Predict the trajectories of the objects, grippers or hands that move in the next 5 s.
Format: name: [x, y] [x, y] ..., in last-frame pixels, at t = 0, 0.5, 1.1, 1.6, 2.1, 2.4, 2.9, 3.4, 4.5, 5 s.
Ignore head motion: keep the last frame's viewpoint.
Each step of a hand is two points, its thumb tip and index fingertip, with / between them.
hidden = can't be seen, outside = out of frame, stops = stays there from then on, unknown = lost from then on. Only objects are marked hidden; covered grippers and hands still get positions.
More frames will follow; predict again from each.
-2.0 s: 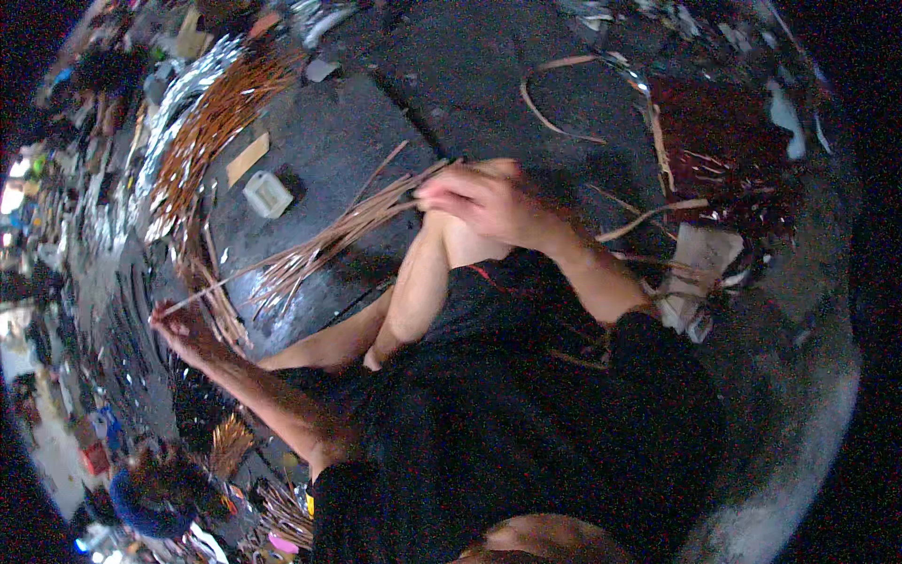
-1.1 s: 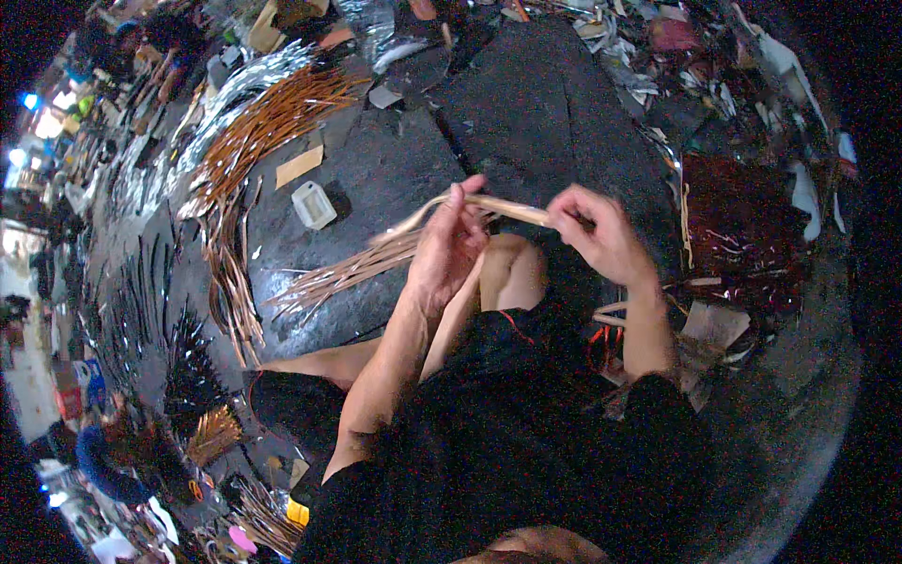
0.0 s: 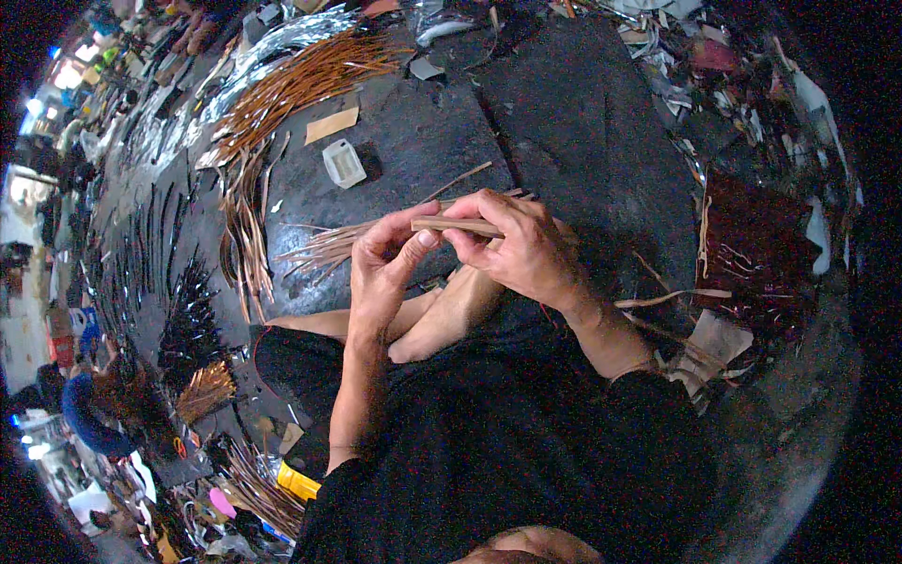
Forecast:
tan leather strip: [472, 226] [484, 236] [496, 239] [462, 247] [429, 248] [430, 241] [343, 234] [366, 188] hidden hidden
tan leather strip: [667, 296] [667, 296] [667, 296] [667, 296] [667, 296] [667, 296] [667, 296] [667, 296] [629, 259] [611, 257]
left hand: [433, 230]/[432, 205] [422, 224]/[429, 221] [316, 221]/[326, 212] [220, 240]/[225, 225] [196, 245]/[200, 231] [196, 238]/[199, 225] [219, 240]/[221, 229] [194, 238]/[179, 227] [417, 217]/[417, 198] [571, 267]/[568, 243]
right hand: [451, 237]/[454, 215] [468, 245]/[483, 228] [522, 257]/[532, 245] [546, 266]/[554, 255] [553, 269]/[561, 261] [562, 263]/[572, 256] [523, 194]/[524, 180] [484, 177]/[483, 151] [633, 266]/[639, 267] [620, 255]/[622, 248]

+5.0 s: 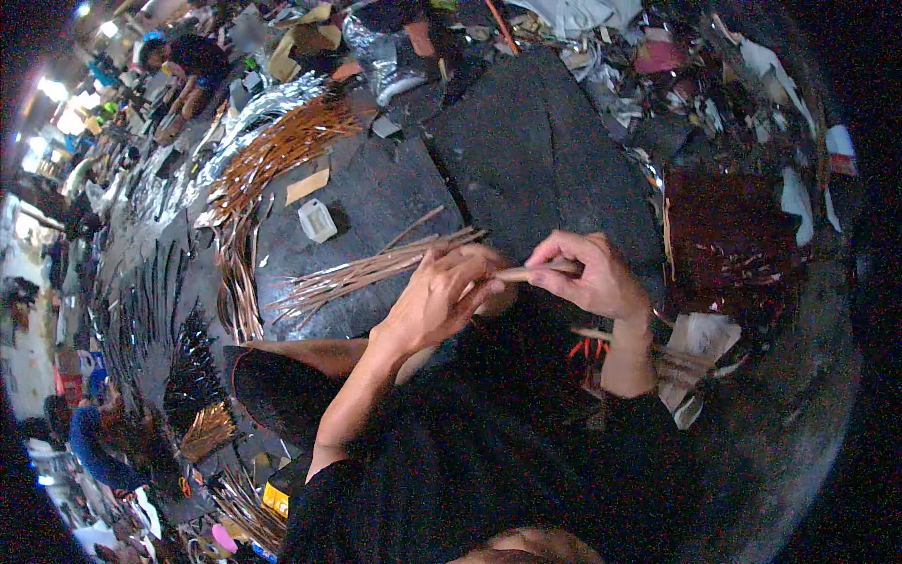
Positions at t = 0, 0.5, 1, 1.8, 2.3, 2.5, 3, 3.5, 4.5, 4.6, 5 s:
tan leather strip: [521, 274] [409, 233] [311, 234] [275, 255] [289, 267] [292, 271] [300, 274] [320, 267] hidden hidden hidden
tan leather strip: [660, 354] [660, 354] [660, 354] [660, 354] [660, 354] [660, 354] [660, 354] [660, 354] [659, 348] [642, 337] [428, 217]
left hand: [494, 289]/[492, 268] [410, 248]/[410, 242] [325, 242]/[330, 227] [252, 267]/[258, 257] [203, 283]/[208, 272] [192, 293]/[197, 284] [184, 297]/[191, 289] [206, 287]/[215, 283] [335, 252]/[340, 239] [344, 254]/[348, 240] [414, 221]/[420, 208]
right hand: [539, 272]/[545, 265] [473, 241]/[474, 216] [343, 246]/[339, 226] [327, 269]/[326, 259] [361, 279]/[358, 268] [371, 282]/[370, 269] [411, 277]/[416, 264] [438, 260]/[442, 248] [590, 331]/[595, 327] [588, 307]/[593, 304] [442, 236]/[445, 213]

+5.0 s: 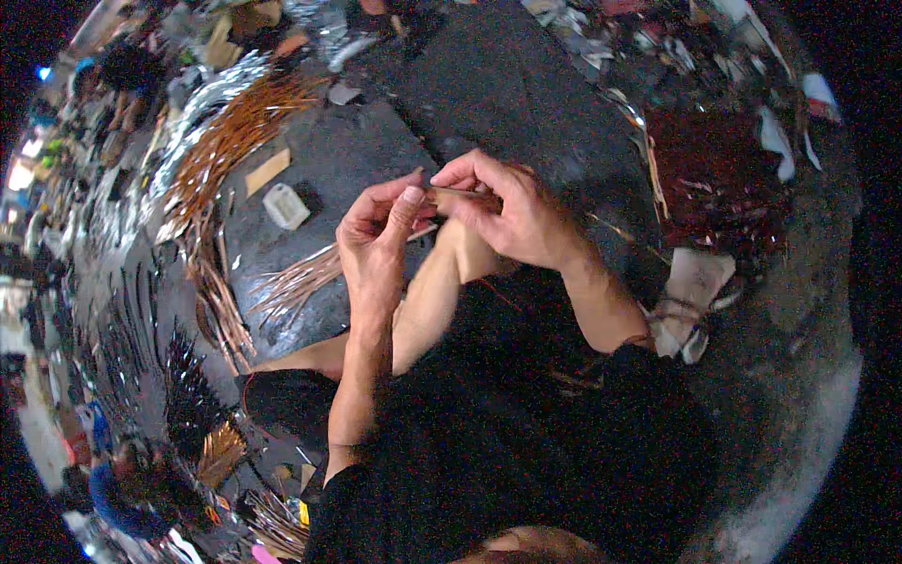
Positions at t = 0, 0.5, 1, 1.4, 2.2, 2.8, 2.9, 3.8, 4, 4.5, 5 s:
tan leather strip: [465, 195] [431, 207] [436, 215] [425, 226] [388, 257] [326, 293] [361, 288] [381, 285] [390, 282] [307, 250] hidden
left hand: [412, 195]/[412, 178] [392, 209]/[397, 199] [302, 225]/[311, 216] [218, 257]/[228, 242] [170, 294]/[177, 283] [193, 331]/[187, 329] [250, 304]/[241, 292] [397, 288]/[393, 279] [398, 289]/[396, 279] [256, 300]/[257, 291] [335, 264]/[335, 251]
right hand: [449, 207]/[448, 181] [419, 223]/[423, 205] [446, 240]/[450, 227] [470, 250]/[473, 238] [502, 258]/[507, 249] [459, 253]/[460, 246] [448, 260]/[451, 252] [410, 276]/[413, 268] [422, 268]/[426, 259] [457, 161]/[455, 152] [628, 235]/[627, 232]

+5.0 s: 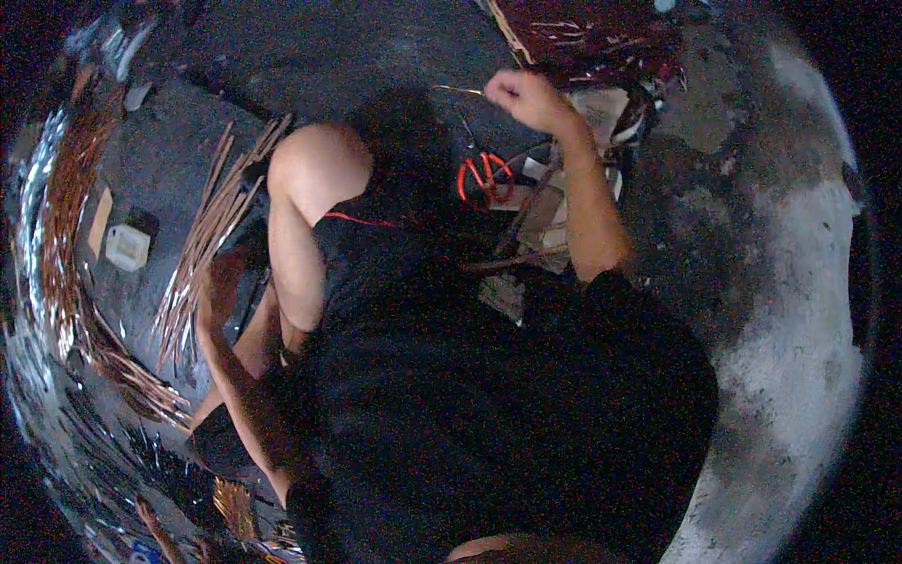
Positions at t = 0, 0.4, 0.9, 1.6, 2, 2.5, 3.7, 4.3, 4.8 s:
tan leather strip: hidden hidden [154, 26] [140, 6] [95, 195] [97, 273] [128, 345] [163, 353] [176, 345]
left hand: [194, 278]/[189, 264] [210, 236]/[209, 221] [187, 302]/[182, 289] [178, 332]/[174, 319] [130, 214]/[134, 194] [113, 272]/[105, 244] [78, 433]/[72, 414] [109, 468]/[108, 466] [117, 455]/[119, 454]
right hand: [487, 96]/[485, 94] [502, 151]/[501, 143] [229, 88]/[221, 70] [171, 10]/[169, 9] [150, 151]/[127, 157] [137, 252]/[114, 239] [175, 301]/[161, 296] [236, 275]/[220, 270] [262, 252]/[250, 244]

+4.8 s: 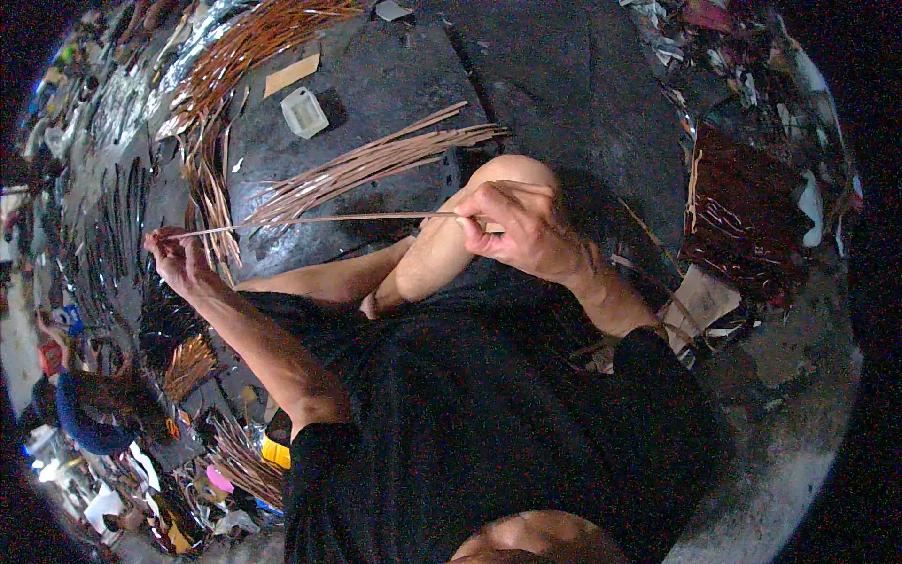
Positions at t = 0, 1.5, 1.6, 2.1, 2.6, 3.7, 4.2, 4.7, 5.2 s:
tan leather strip: hidden [675, 254] [672, 241] [509, 198] [484, 186] [419, 197] [378, 208] [372, 208] [371, 211]
left hand: [149, 240]/[152, 241] [367, 157]/[369, 138] [451, 177]/[450, 152] [458, 170]/[456, 166] [442, 180]/[445, 155] [243, 167]/[255, 152] [190, 193]/[199, 178] [187, 196]/[197, 179] [179, 208]/[189, 197]
right hand: [464, 223]/[467, 212] [633, 227]/[640, 225] [619, 203]/[628, 201] [489, 210]/[502, 179] [470, 196]/[485, 172] [490, 229]/[500, 222] [502, 239]/[510, 230] [516, 242]/[524, 232] [533, 239]/[543, 231]

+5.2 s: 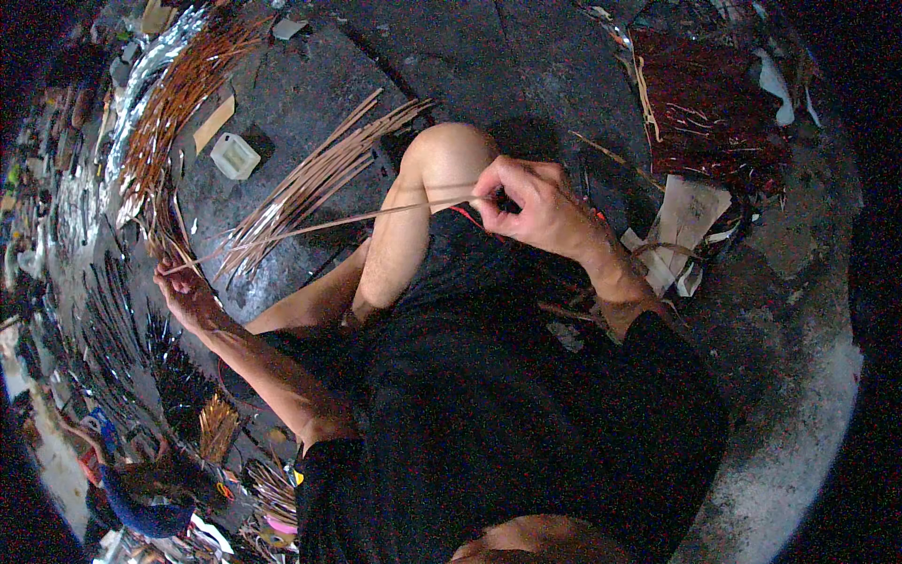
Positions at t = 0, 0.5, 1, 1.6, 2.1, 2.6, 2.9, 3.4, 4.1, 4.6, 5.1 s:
tan leather strip: [665, 247] [687, 256] [697, 261] [651, 264] [516, 209] [438, 206] [333, 225] [365, 210] [335, 242] [314, 254] [308, 271]
left hand: [155, 280]/[161, 267] [177, 285]/[178, 269] [215, 231]/[220, 206] [290, 188]/[297, 160] [380, 219]/[380, 210] [315, 247]/[317, 235] [289, 223]/[289, 222] [311, 228]/[310, 176] [200, 247]/[215, 227] [130, 286]/[138, 268] [116, 296]/[123, 281]
right hand: [480, 204]/[487, 192] [635, 111]/[639, 103] [648, 256]/[662, 263] [672, 211]/[670, 215] [592, 204]/[592, 199] [531, 170]/[532, 148] [318, 252]/[305, 208] [352, 224]/[351, 188] [381, 250]/[391, 234] [426, 264]/[427, 251] [456, 279]/[460, 271]

